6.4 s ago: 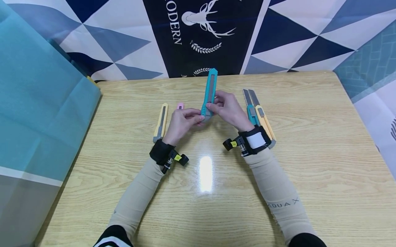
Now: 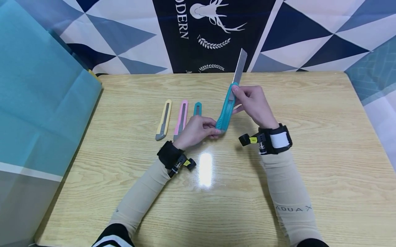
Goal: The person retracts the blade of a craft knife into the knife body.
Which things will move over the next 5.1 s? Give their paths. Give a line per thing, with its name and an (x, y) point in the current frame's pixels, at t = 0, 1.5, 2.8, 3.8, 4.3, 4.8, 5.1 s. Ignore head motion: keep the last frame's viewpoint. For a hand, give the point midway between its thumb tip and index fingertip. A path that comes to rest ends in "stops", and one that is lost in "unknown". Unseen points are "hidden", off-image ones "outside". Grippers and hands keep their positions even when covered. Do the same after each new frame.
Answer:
teal craft knife with ribbed grip: (228, 107) (228, 108) (228, 106) (227, 106) (227, 105) (226, 104) (227, 98)
left hand: (227, 131) (229, 133) (228, 132) (227, 132) (227, 130) (227, 129) (227, 123)

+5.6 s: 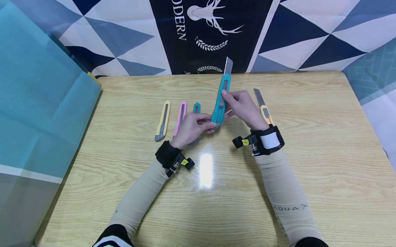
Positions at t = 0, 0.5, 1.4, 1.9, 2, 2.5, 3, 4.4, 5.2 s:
teal craft knife with ribbed grip: (222, 98) (221, 98) (219, 97) (219, 98) (219, 98) (218, 97) (217, 93) (216, 92) (214, 91)
left hand: (222, 122) (222, 121) (222, 121) (222, 122) (222, 122) (221, 121) (219, 117) (216, 115) (214, 114)
right hand: (227, 97) (225, 96) (225, 98) (223, 100) (223, 101) (222, 101) (221, 99) (220, 99) (217, 102)

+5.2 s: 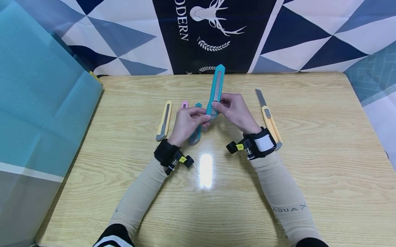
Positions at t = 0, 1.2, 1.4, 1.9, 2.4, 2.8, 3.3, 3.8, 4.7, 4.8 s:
teal craft knife with ribbed grip: (216, 92) (221, 97) (221, 100) (217, 119) (215, 122) (214, 122) (216, 118) stops
left hand: (216, 115) (216, 116) (213, 113) (209, 110) (209, 111) (209, 111) stops
right hand: (219, 103) (224, 100) (226, 103) (223, 117) (222, 118) (222, 118) (246, 102) (274, 108) (270, 110) (268, 108)

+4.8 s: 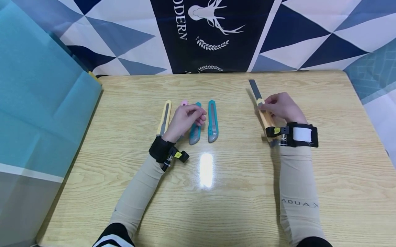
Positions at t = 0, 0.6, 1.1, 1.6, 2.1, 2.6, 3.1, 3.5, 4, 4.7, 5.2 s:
large yellow craft knife: (267, 119) (236, 109) (229, 102) (229, 103) (230, 104) (229, 105) (229, 104) (229, 103) (229, 103) (227, 102) (228, 99)
left hand: (210, 112) (221, 121) (226, 126) (226, 126) (225, 126) (226, 126) (225, 127) (225, 125) stops
right hand: (267, 107) (243, 93) (240, 86) (241, 86) (240, 87) (240, 87) (239, 88) (239, 89) (238, 90) stops

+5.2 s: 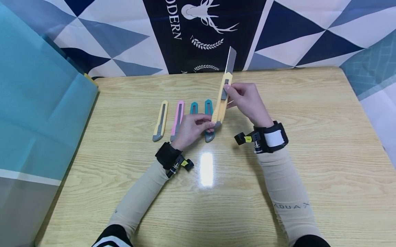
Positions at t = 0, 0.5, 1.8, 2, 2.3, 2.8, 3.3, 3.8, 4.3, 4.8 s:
large yellow craft knife: (222, 98) (222, 98) (220, 99) (219, 99) (218, 99) (217, 96) (215, 93) stops
left hand: (221, 122) (220, 122) (219, 122) (219, 122) (219, 121) (217, 119) (215, 115) stops
right hand: (230, 88) (229, 90) (225, 93) (224, 93) (224, 94) (223, 93) (219, 97) stops

